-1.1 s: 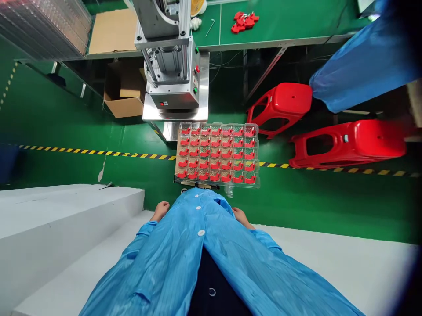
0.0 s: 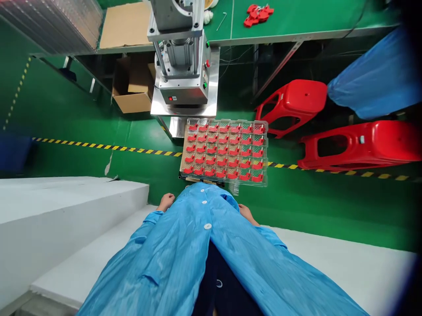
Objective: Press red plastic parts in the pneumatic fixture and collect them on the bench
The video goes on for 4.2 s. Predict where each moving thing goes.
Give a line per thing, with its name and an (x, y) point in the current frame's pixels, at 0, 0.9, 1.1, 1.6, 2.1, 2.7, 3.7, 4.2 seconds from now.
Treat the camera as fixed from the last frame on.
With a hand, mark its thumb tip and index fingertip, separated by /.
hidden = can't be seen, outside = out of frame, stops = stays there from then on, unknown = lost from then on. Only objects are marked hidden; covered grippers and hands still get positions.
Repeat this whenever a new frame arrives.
clear tray filled with red parts: (224, 152) (224, 152) (224, 152) (224, 152) (224, 152) (224, 153) (143, 153) (96, 119)
left hand: (175, 196)/(175, 198) (174, 193)/(176, 194) (176, 193)/(178, 193) (175, 196)/(177, 197) (175, 169)/(176, 171) (183, 153)/(184, 154) (112, 149)/(114, 148) (60, 131)/(65, 130)
right hand: (232, 205)/(231, 207) (234, 203)/(234, 207) (236, 206)/(234, 208) (236, 205)/(234, 205) (276, 178)/(273, 181) (259, 157)/(258, 160) (179, 151)/(183, 153) (133, 104)/(138, 109)

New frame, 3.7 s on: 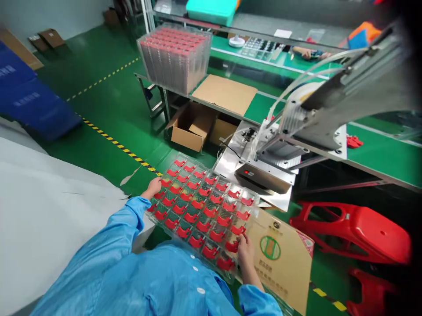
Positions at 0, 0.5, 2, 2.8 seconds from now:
clear tray filled with red parts: (200, 212) (172, 151) (172, 28) (174, 36)
left hand: (163, 181)/(164, 180) (131, 142)/(135, 143) (152, 25)/(150, 28) (154, 36)/(156, 41)
right hand: (241, 233)/(238, 232) (212, 156)/(210, 159) (205, 37)/(203, 41) (205, 48)/(202, 56)

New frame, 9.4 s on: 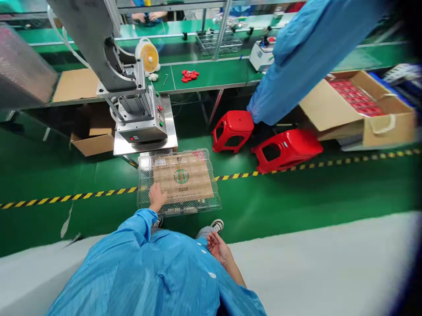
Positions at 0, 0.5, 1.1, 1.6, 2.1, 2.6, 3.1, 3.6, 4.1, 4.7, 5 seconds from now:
empty clear plastic tray: (178, 182) (181, 183) (184, 181) (192, 175) (187, 167) stops
red plastic part: hidden hidden hidden hidden hidden hidden (191, 80) (165, 64) (142, 75) (138, 72) (135, 79)
left hand: (168, 192)/(163, 184) (197, 209)/(199, 201) (201, 207)/(203, 206) (214, 174)/(210, 173) (211, 137)/(210, 136) (182, 110)/(181, 110) (191, 108)/(190, 110) (171, 88)/(170, 89) (149, 74)/(146, 71) (145, 69)/(138, 72) (139, 79)/(136, 77)
right hand: (212, 232)/(212, 232) (290, 229)/(288, 228) (282, 174)/(282, 173) (269, 130)/(272, 132) (229, 99)/(230, 98) (194, 79)/(195, 81) (190, 81)/(193, 81) (169, 62)/(168, 67) (148, 72)/(145, 73) (148, 69)/(143, 75) (150, 68)/(144, 75)

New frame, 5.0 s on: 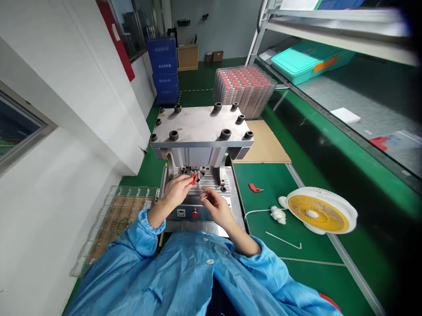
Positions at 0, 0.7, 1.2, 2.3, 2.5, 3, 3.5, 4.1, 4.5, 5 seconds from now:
thin metal tool: hidden hidden hidden (156, 197) (163, 187) (204, 198) (215, 204) (217, 205) (216, 205) (206, 206)
left hand: (191, 183)/(196, 179) (195, 179)/(194, 180) (187, 182)/(187, 175) (157, 203)/(151, 197) (165, 196)/(162, 186) (199, 203)/(216, 201) (203, 205)/(222, 211) (207, 212)/(217, 213) (205, 215)/(213, 215) (200, 214)/(209, 215)
right hand: (201, 198)/(200, 190) (217, 198)/(214, 194) (243, 199)/(244, 197) (225, 226)/(228, 221) (224, 233)/(224, 232) (225, 220)/(226, 228) (220, 216)/(216, 213) (219, 213)/(216, 213) (215, 216)/(214, 209) (209, 215)/(210, 208)

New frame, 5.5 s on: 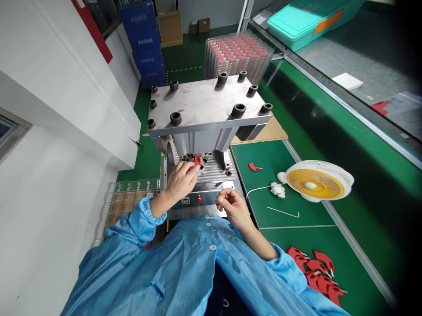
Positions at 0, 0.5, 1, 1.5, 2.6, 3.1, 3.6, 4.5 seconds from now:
red plastic part: (196, 163) (197, 163) (195, 164) (196, 167) hidden hidden hidden (154, 182)
left hand: (196, 174)/(201, 167) (199, 169)/(197, 164) (197, 171)/(195, 164) (197, 172)/(195, 170) (153, 256)/(156, 251) (153, 196)/(157, 195) (155, 188)/(158, 189) (172, 223)/(175, 219)
right hand: (218, 198)/(221, 195) (227, 201)/(225, 200) (243, 207)/(238, 208) (246, 213)/(241, 213) (179, 243)/(186, 242) (192, 250)/(198, 255) (198, 246)/(203, 254) (286, 273)/(284, 274)

